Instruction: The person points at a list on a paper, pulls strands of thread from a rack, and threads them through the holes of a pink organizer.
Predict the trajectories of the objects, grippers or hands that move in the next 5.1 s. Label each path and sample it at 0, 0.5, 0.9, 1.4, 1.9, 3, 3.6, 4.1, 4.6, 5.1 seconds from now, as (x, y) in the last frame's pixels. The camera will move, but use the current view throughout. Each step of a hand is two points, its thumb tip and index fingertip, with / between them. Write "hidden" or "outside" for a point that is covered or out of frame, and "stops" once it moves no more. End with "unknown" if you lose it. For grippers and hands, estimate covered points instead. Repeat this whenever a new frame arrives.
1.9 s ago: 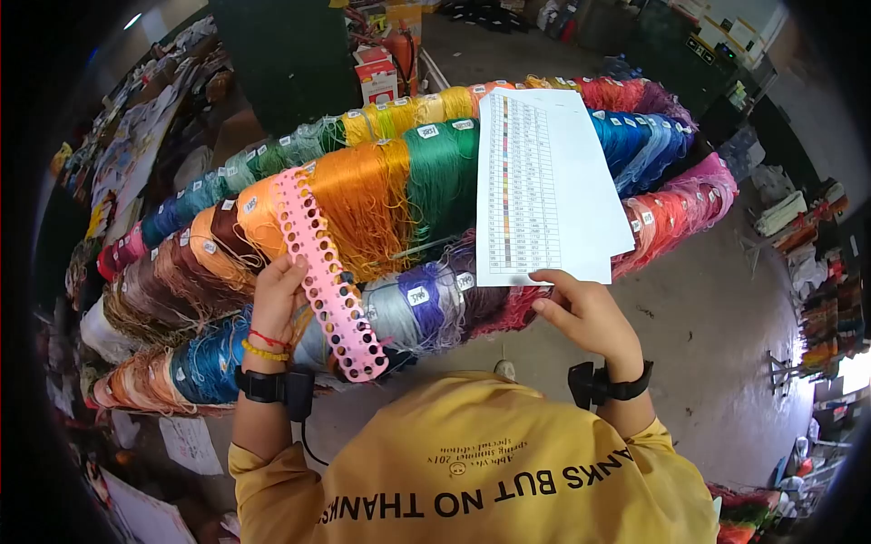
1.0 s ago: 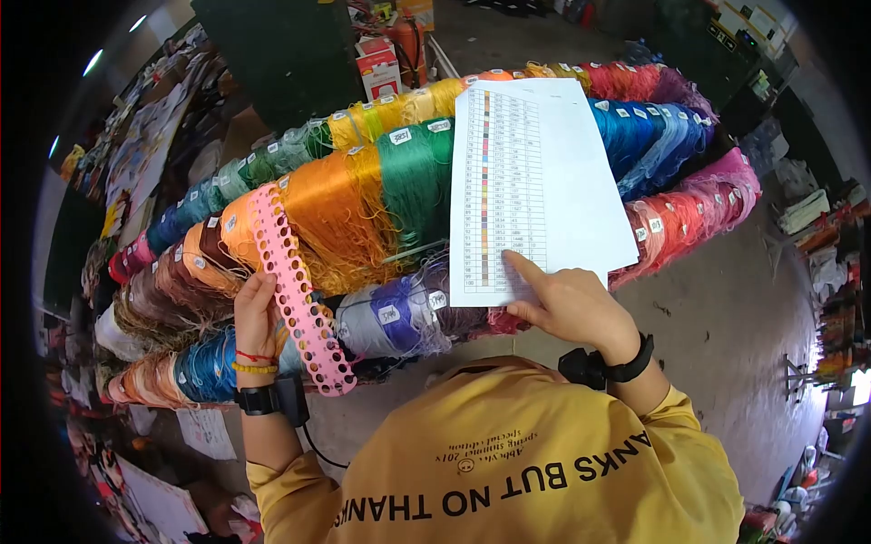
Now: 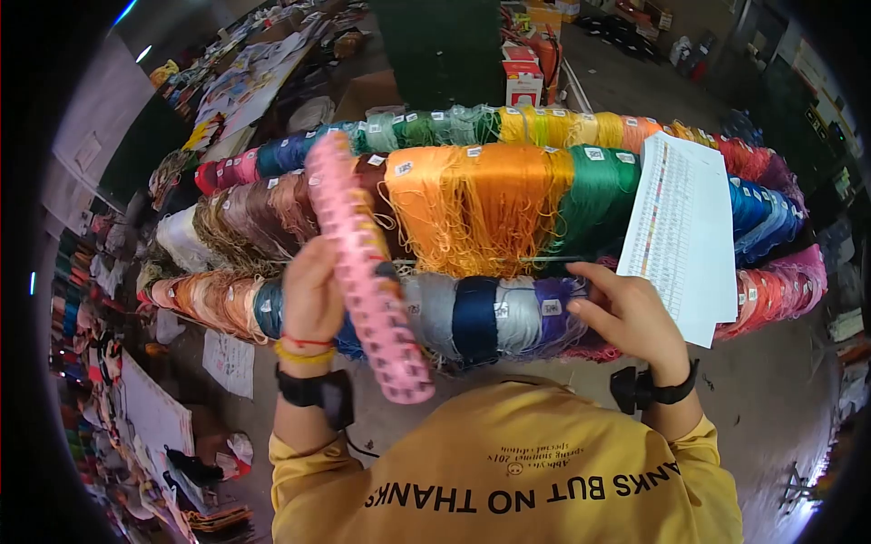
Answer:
pink perforated thread organizer: (365, 269) (522, 248) (520, 249) (526, 239) (527, 256) stops
left hand: (331, 243)/(354, 234) (507, 230)/(510, 232) (429, 177)/(425, 157) (417, 161)/(425, 147) (422, 165)/(422, 159) (427, 199)/(432, 191) (443, 201)/(452, 203) (452, 207)/(456, 211) (446, 204)/(454, 205) (439, 204)/(450, 205)
right hand: (576, 310)/(577, 271) (530, 273)/(535, 261) (541, 259)/(557, 239) (537, 221)/(550, 194) (494, 219)/(504, 208) (455, 201)/(469, 202) (456, 205)/(465, 212) (461, 215)/(469, 223) (450, 216)/(458, 224) (451, 209)/(454, 216)

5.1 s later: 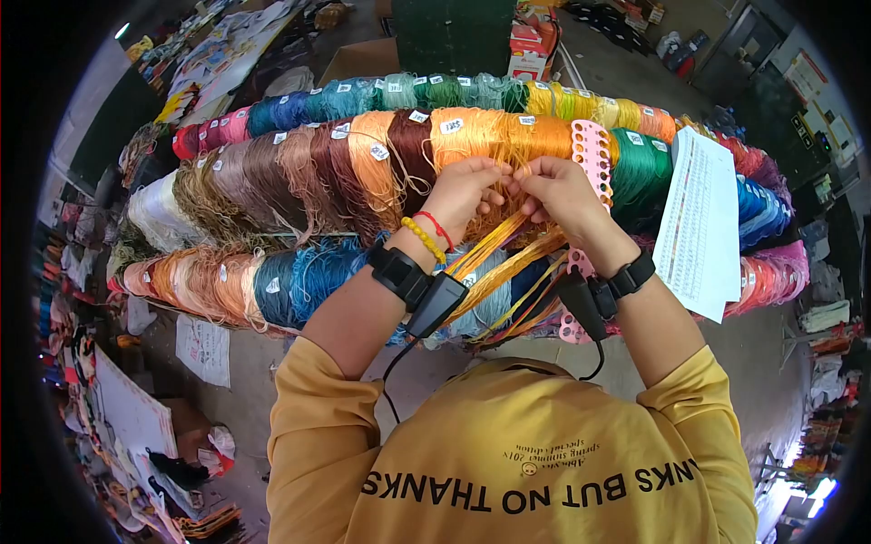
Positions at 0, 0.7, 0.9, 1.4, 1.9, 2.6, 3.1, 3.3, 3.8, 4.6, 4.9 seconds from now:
golden orange thread bunch: (512, 178) (502, 184) (501, 187) (500, 187) (501, 185) (508, 179) (510, 175) (518, 171) (514, 172) (504, 161) (502, 176)
left hand: (498, 170)/(508, 172) (499, 184)/(506, 189) (495, 181)/(502, 188) (497, 181)/(503, 187) (495, 179)/(501, 187) (505, 192)/(507, 199) (489, 187)/(490, 186) (513, 178)/(500, 175) (503, 177)/(507, 184) (499, 171)/(507, 183) (497, 191)/(502, 198)
right hand: (518, 176)/(519, 184) (501, 174)/(504, 183) (504, 175)/(507, 183) (502, 176)/(505, 183) (505, 176)/(509, 184) (502, 172)/(506, 186) (534, 151)/(538, 163) (530, 150)/(534, 164) (522, 168)/(527, 188) (506, 181)/(497, 136) (504, 180)/(501, 122)

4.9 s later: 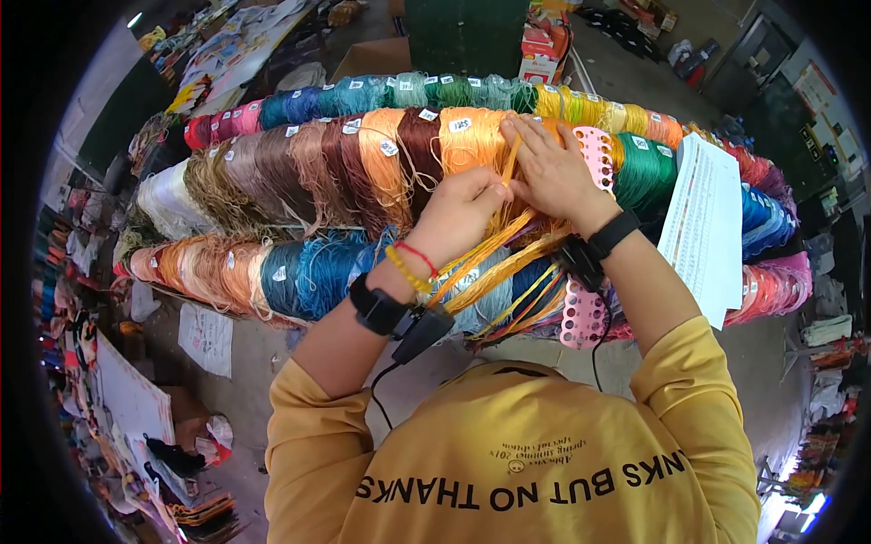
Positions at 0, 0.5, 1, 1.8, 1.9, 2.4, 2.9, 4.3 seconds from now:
golden orange thread bunch: (508, 174) (424, 229) (175, 297) hidden hidden (112, 448) (260, 439) (387, 384)
left hand: (502, 189)/(507, 196) (411, 237)/(421, 248) (160, 316)/(174, 311) unknown
right hand: (510, 179)/(508, 123) (508, 177)/(509, 124) (509, 175)/(513, 130) (508, 176)/(513, 130) (507, 177)/(511, 130) (505, 176)/(513, 129) (513, 117)/(518, 116) (532, 196)/(520, 191)

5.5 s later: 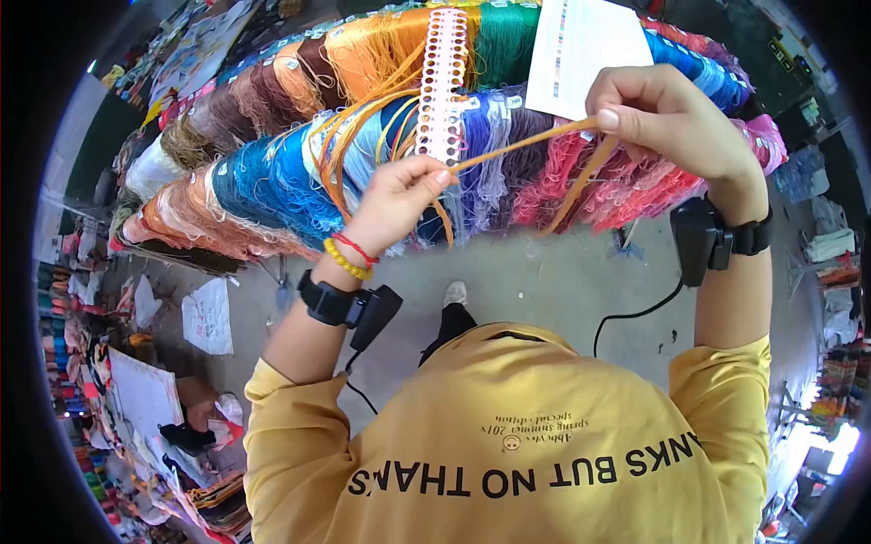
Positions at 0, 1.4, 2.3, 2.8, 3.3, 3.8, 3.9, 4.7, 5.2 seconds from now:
pink perforated thread organizer: (441, 90) (454, 115) (463, 117) (469, 120) (470, 118) (461, 108) stops
golden orange thread bunch: (524, 143) (439, 42) (442, 44) (426, 38) (424, 36) (454, 33) (451, 35) (374, 49) (354, 95)
left hand: (446, 178)/(451, 186) (435, 55)/(439, 44) (432, 35)/(438, 36) (400, 45)/(405, 44) (401, 35)/(405, 39) (412, 24)/(439, 24) (428, 31)/(446, 28) (289, 49)/(285, 63) (255, 90)/(248, 84)
right hand: (593, 119)/(595, 129) (441, 34)/(444, 32) (438, 29)/(446, 31) (460, 30)/(462, 40) (462, 28)/(465, 39) (456, 28)/(458, 38) (452, 27)/(453, 36) (458, 32)/(463, 49) (467, 22)/(467, 38)

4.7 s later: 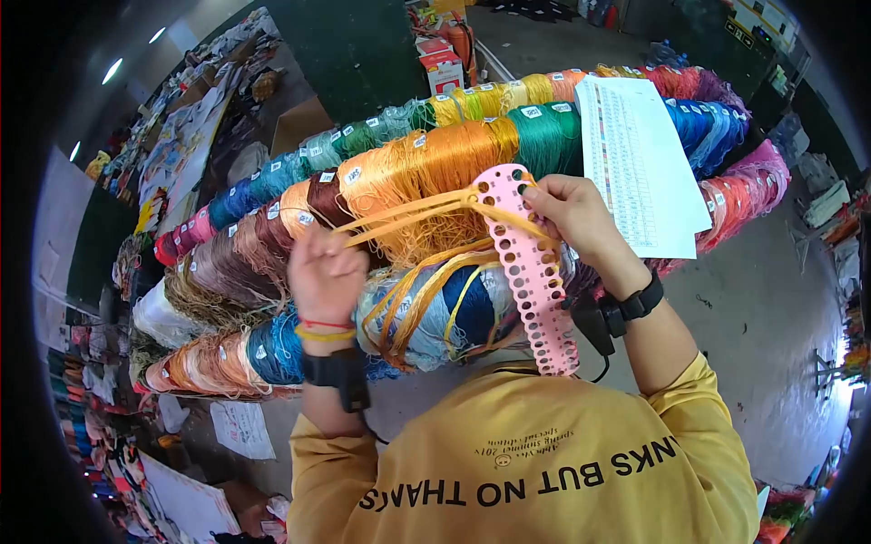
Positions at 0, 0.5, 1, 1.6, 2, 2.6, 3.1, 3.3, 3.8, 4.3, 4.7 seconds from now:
pink perforated thread organizer: (528, 267) (527, 264) (462, 257) (502, 245) (506, 245) (514, 245) (531, 236) (521, 215) stops
golden orange thread bunch: (415, 211) (387, 246) (409, 244) (444, 240) (455, 229) (423, 277) (395, 241) (358, 251) hidden hidden hidden
left hand: (309, 225)/(313, 252) (270, 259)/(259, 250) (457, 244)/(461, 239) (518, 207)/(515, 213) (522, 212)/(519, 221) (510, 214)/(494, 198) (324, 228)/(323, 225) (335, 190)/(333, 181) (343, 191)/(346, 173) stops
right hand: (525, 194)/(531, 215) (538, 184)/(538, 206) (547, 252)/(542, 232) (635, 268)/(638, 229) (639, 264)/(648, 222) (652, 256)/(661, 221) (526, 235)/(532, 223) (383, 223)/(396, 213) (372, 197)/(386, 194) (376, 195)/(379, 200) (385, 203)/(393, 215)

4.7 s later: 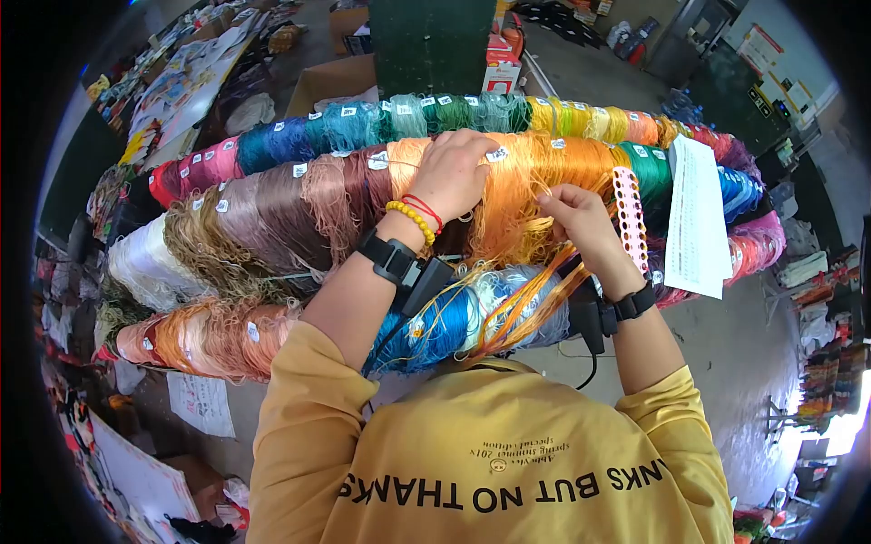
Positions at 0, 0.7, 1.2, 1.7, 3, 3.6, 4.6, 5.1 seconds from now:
pale peach thread bunch: (539, 192) (541, 210) (524, 228) (528, 221) (500, 200) (533, 178) (800, 391) (745, 413)
left hand: (481, 166)/(491, 149) (531, 210)/(533, 214) (519, 255)/(520, 260) (517, 203)/(523, 211) (500, 213)/(508, 221) (528, 182)/(532, 127) (527, 186)/(520, 141) (715, 291)/(731, 258)
right hand: (541, 196)/(543, 210) (554, 201)/(547, 214) (525, 219)/(525, 232) (523, 233)/(519, 249) (525, 193)/(523, 205) (537, 166)/(528, 181) unknown

